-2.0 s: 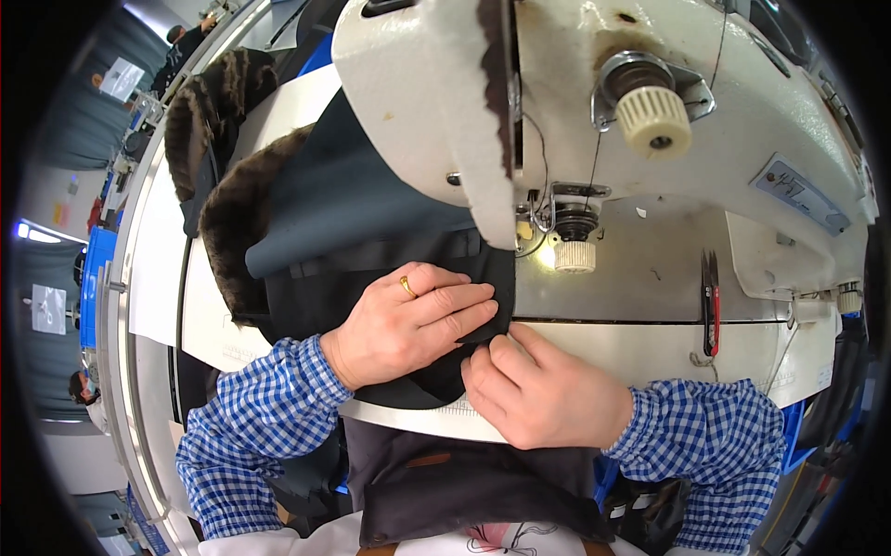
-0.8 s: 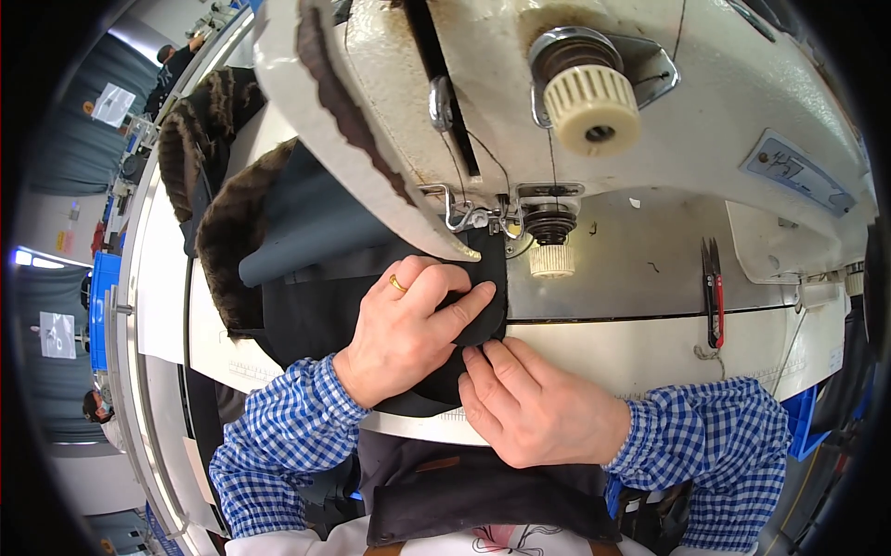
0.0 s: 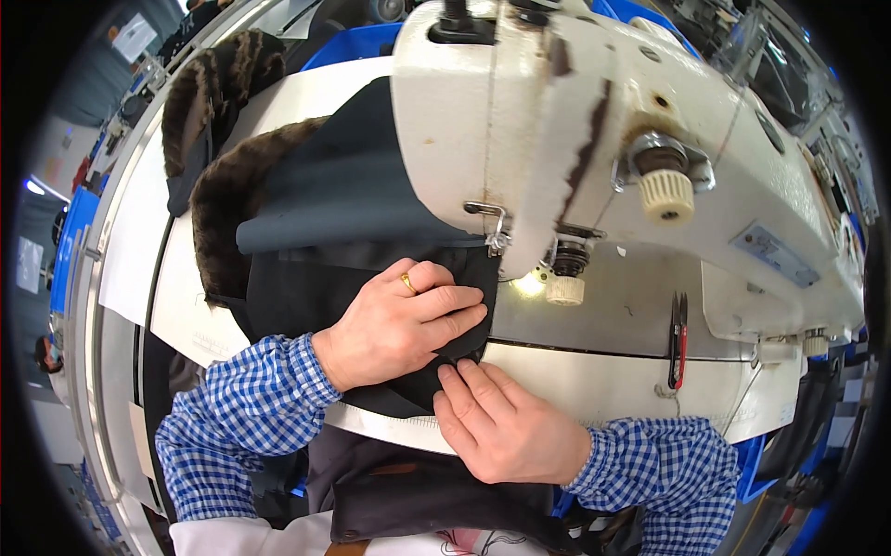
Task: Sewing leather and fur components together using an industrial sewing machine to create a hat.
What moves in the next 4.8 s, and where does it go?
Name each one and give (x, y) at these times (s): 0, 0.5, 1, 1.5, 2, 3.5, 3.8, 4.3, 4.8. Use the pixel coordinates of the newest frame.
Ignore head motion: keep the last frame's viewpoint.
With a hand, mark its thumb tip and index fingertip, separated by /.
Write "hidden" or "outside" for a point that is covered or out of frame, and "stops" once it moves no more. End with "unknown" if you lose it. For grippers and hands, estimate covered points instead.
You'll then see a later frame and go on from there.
dark leather hat with fur trim and black lining: (345, 250) (344, 230) (346, 232) (346, 223) (350, 215) (342, 220) (334, 223) (350, 238) (342, 249)
left hand: (437, 339)/(477, 307) (449, 311)/(483, 283) (446, 316)/(482, 294) (452, 318)/(484, 295) (453, 296)/(481, 271) (458, 294)/(477, 266) (458, 293)/(477, 261) (397, 345)/(399, 325) (416, 315)/(445, 283)
right hand: (464, 434)/(453, 395) (471, 399)/(458, 366) (471, 406)/(463, 374) (475, 405)/(465, 372) (472, 386)/(454, 367) (459, 383)/(459, 361) (461, 385)/(442, 363) (469, 427)/(453, 418) (471, 425)/(445, 383)

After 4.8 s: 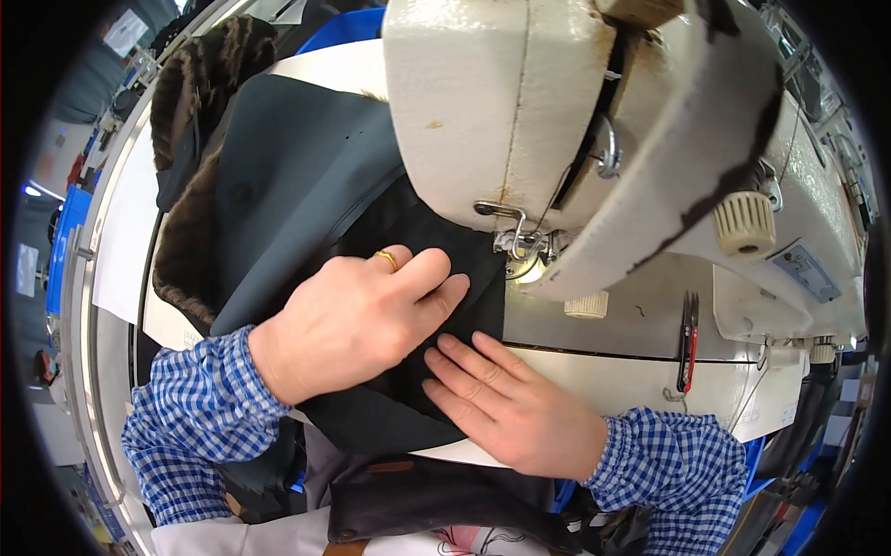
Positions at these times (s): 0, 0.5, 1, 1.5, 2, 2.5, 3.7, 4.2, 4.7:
dark leather hat with fur trim and black lining: (334, 243) (327, 251) (326, 258) (322, 266) (324, 280) (330, 288) (344, 289) (340, 289) (340, 279)
left hand: (414, 314)/(445, 280) (421, 324)/(444, 291) (440, 329)/(459, 289) (452, 326)/(468, 287) (407, 346)/(446, 272) (422, 387)/(433, 363) (435, 387)/(469, 343) (428, 389)/(463, 342) (406, 391)/(462, 340)
right hand: (471, 427)/(444, 385) (458, 438)/(424, 394) (451, 430)/(414, 388) (446, 430)/(408, 387) (463, 461)/(439, 454) (433, 480)/(418, 470) (467, 455)/(460, 427) (465, 459)/(463, 431) (485, 447)/(475, 414)

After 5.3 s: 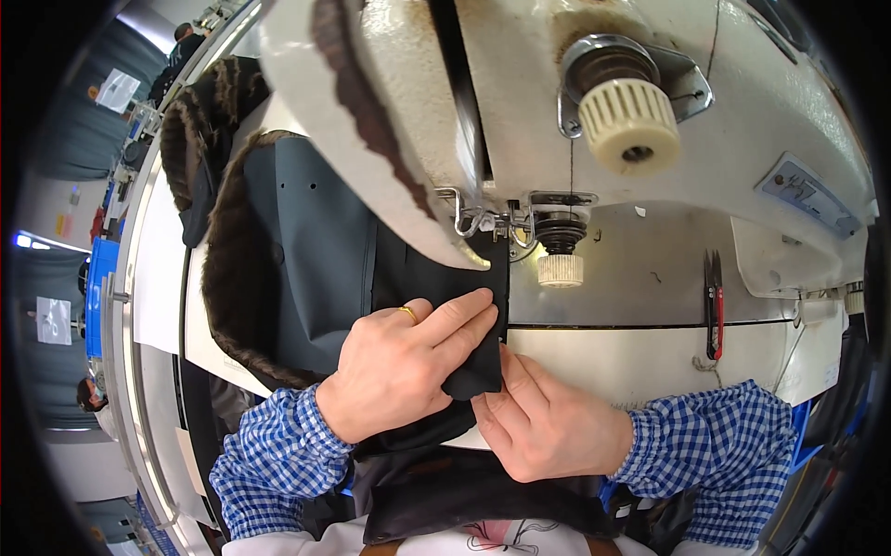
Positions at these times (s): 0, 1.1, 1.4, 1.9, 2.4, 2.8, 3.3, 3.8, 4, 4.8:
dark leather hat with fur trim and black lining: (355, 281) (353, 273) (355, 257) (358, 261) (371, 268) (371, 268) (370, 267) (371, 265) (374, 262) (356, 230)
left hand: (440, 374)/(488, 311) (458, 353)/(501, 298) (463, 332)/(502, 277) (444, 358)/(478, 318) (460, 359)/(487, 325) (454, 362)/(491, 330) (445, 358)/(490, 329) (455, 360)/(486, 327) (460, 363)/(488, 328) (466, 304)/(490, 269)
right hand: (504, 424)/(495, 391) (520, 408)/(499, 372) (512, 387)/(497, 350) (493, 430)/(491, 406) (495, 432)/(488, 404) (497, 432)/(488, 406) (497, 428)/(490, 403) (491, 430)/(493, 405) (495, 432)/(493, 406) (492, 371)/(476, 343)

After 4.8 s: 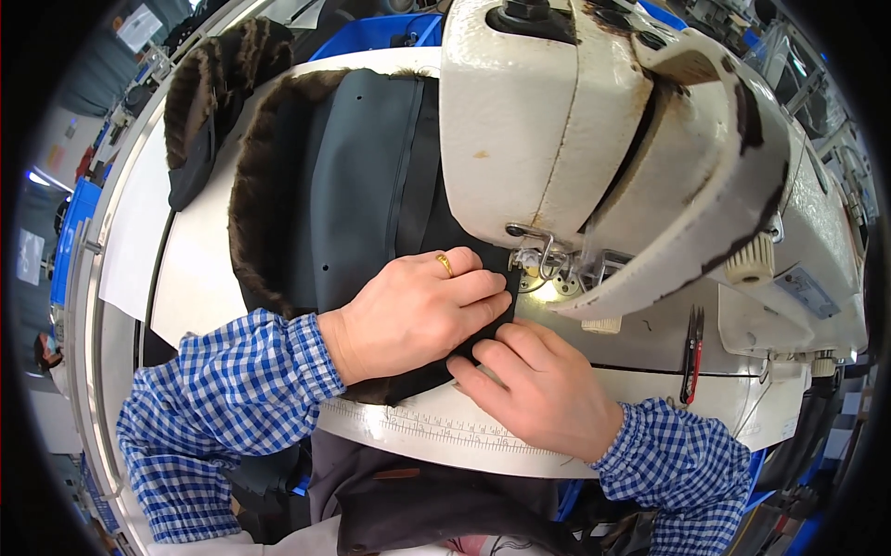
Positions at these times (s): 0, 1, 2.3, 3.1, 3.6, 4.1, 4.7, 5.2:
dark leather hat with fur trim and black lining: (370, 229) (385, 240) (386, 223) (364, 221) (367, 231) (372, 229) (363, 241) (362, 250)
left hand: (470, 325)/(500, 294) (459, 335)/(494, 310) (416, 290)/(416, 286) (445, 299)/(483, 272) (460, 298)/(499, 281) (463, 299)/(496, 281) (452, 304)/(490, 280) (457, 308)/(487, 283)
right hand: (486, 393)/(475, 365) (482, 410)/(487, 386) (480, 383)/(489, 364) (482, 379)/(500, 366) (488, 385)/(485, 356) (482, 382)/(481, 356) (474, 394)/(471, 355) (476, 400)/(472, 353)

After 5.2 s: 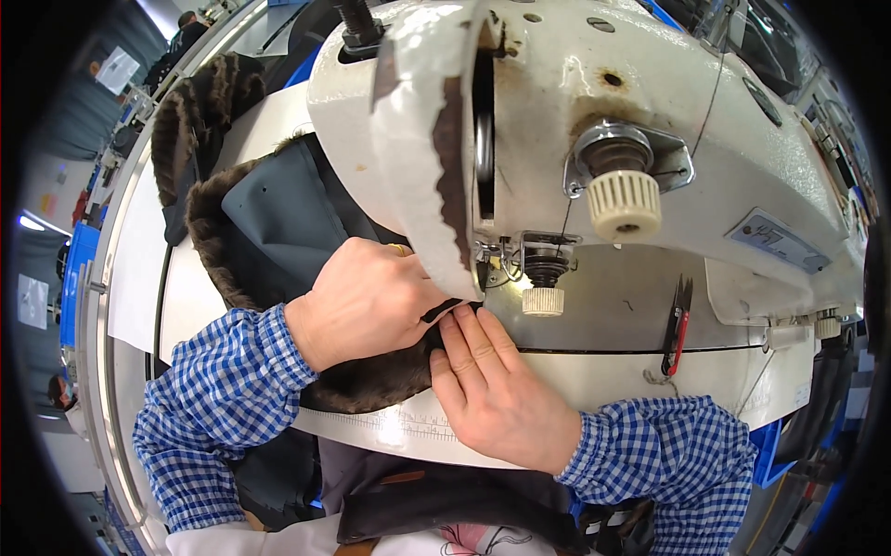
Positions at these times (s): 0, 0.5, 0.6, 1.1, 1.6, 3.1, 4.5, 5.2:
dark leather hat with fur trim and black lining: (331, 264) (325, 263) (323, 264) (327, 275) (325, 291) (288, 310) (313, 335) (322, 324)
left hand: (429, 308)/(455, 281) (419, 307)/(456, 279) (422, 308)/(461, 279) (438, 318)/(454, 291) (447, 319)/(458, 292) (382, 429)/(394, 396) (422, 360)/(434, 328) (434, 358)/(459, 315)
right hand: (457, 396)/(447, 351) (456, 395)/(444, 342) (458, 398)/(447, 344) (459, 403)/(448, 353) (464, 403)/(457, 351) (368, 468)/(347, 445) (454, 431)/(441, 393) (477, 415)/(449, 382)

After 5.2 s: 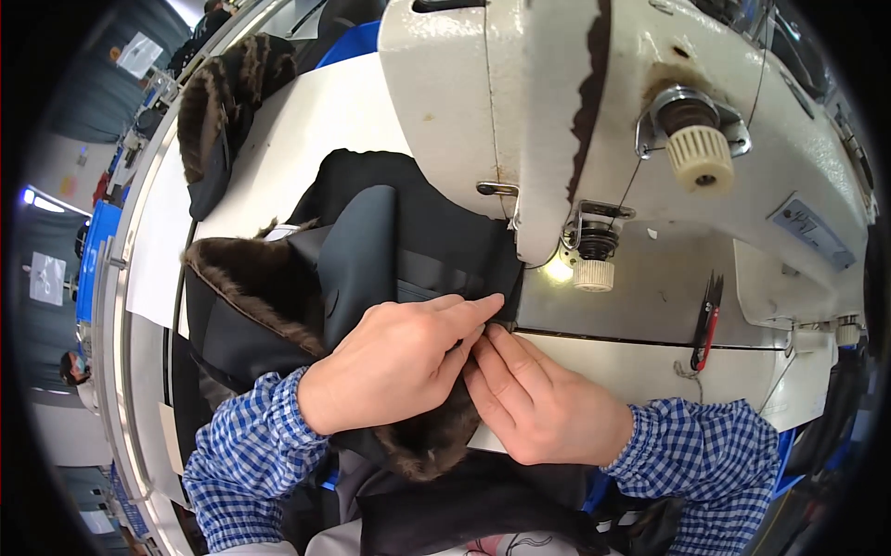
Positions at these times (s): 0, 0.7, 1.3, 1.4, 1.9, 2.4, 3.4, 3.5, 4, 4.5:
dark leather hat with fur trim and black lining: (355, 299) (362, 296) (355, 290) (343, 290) (327, 300) (341, 291) (357, 274) (362, 275) (373, 278) (394, 283)
left hand: (468, 339)/(495, 296) (470, 332)/(498, 294) (479, 305)/(497, 274) (470, 304)/(486, 272) (448, 303)/(460, 281) (480, 307)/(484, 286) (478, 347)/(504, 296) (478, 356)/(509, 311) (472, 369)/(492, 339) unknown
right hand: (506, 401)/(481, 364) (509, 397)/(488, 358) (509, 376)/(486, 333) (502, 379)/(479, 336) (486, 393)/(470, 354) (514, 384)/(494, 340) (527, 342)/(530, 319) (528, 345)/(530, 321) (539, 343)/(525, 302) (532, 348)/(520, 320)

